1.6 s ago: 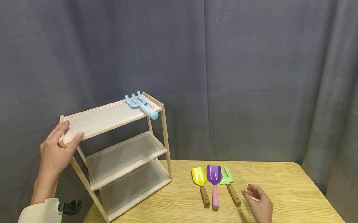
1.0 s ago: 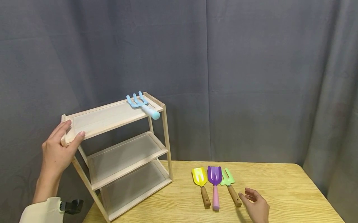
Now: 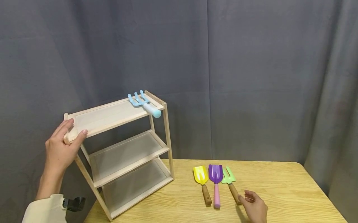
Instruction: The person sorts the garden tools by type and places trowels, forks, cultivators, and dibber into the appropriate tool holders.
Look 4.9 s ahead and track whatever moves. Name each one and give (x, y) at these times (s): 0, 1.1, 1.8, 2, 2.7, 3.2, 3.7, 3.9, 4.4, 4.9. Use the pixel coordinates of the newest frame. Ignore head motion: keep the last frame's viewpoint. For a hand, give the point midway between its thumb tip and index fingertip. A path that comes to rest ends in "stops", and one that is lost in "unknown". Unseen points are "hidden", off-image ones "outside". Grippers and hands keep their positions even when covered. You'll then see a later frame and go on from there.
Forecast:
green garden fork with wooden handle: (230, 183) (230, 183) (230, 183) (230, 183) (230, 183) (232, 184) (234, 183) (235, 183) (238, 181) (243, 180)
right hand: (239, 189) (236, 192) (235, 193) (234, 193) (234, 194) (237, 194) (240, 192) (241, 192) (245, 190) (248, 190)

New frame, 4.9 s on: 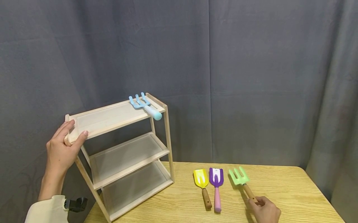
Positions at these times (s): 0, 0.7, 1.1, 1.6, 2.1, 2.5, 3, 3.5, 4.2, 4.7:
green garden fork with wooden handle: (243, 184) (245, 179) (243, 180) (239, 183) (233, 185) (229, 185) (226, 186) (219, 186) (211, 186) (202, 186)
right hand: (249, 194) (251, 191) (250, 192) (248, 194) (244, 196) (241, 197) (238, 198) (233, 198) (227, 200) (219, 200)

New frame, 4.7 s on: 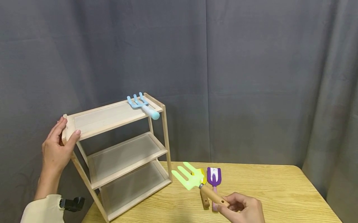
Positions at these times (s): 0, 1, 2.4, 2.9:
green garden fork with wooden handle: (199, 185) (182, 181) (156, 165) (152, 158)
right hand: (216, 198) (202, 195) (177, 181) (172, 174)

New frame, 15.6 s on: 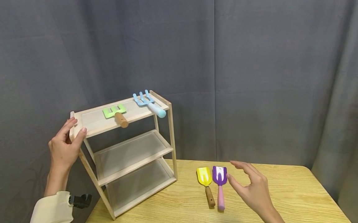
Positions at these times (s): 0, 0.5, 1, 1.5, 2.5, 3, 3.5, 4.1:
right hand: (227, 166) (232, 165) (235, 167) (238, 170) (239, 176) (237, 178) (236, 179) (232, 184)

